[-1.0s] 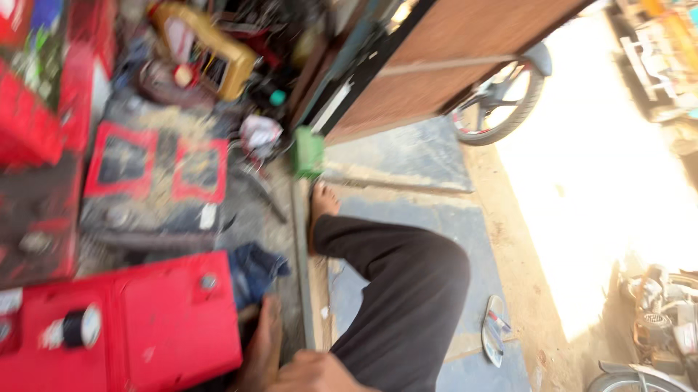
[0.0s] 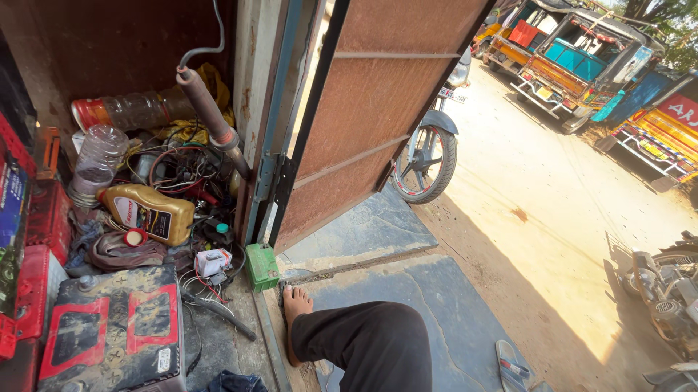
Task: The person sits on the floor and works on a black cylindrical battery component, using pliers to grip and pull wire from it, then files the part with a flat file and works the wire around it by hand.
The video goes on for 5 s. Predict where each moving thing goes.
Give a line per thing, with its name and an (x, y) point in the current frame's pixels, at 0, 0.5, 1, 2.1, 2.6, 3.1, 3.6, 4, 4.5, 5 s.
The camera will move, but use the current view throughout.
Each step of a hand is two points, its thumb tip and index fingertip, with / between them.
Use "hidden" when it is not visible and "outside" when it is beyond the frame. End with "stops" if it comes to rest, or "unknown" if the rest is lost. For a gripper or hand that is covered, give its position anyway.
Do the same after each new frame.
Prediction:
right hand: (273, 270)/(275, 253) (251, 315)/(237, 294) (238, 375)/(227, 342) outside outside outside outside outside outside outside

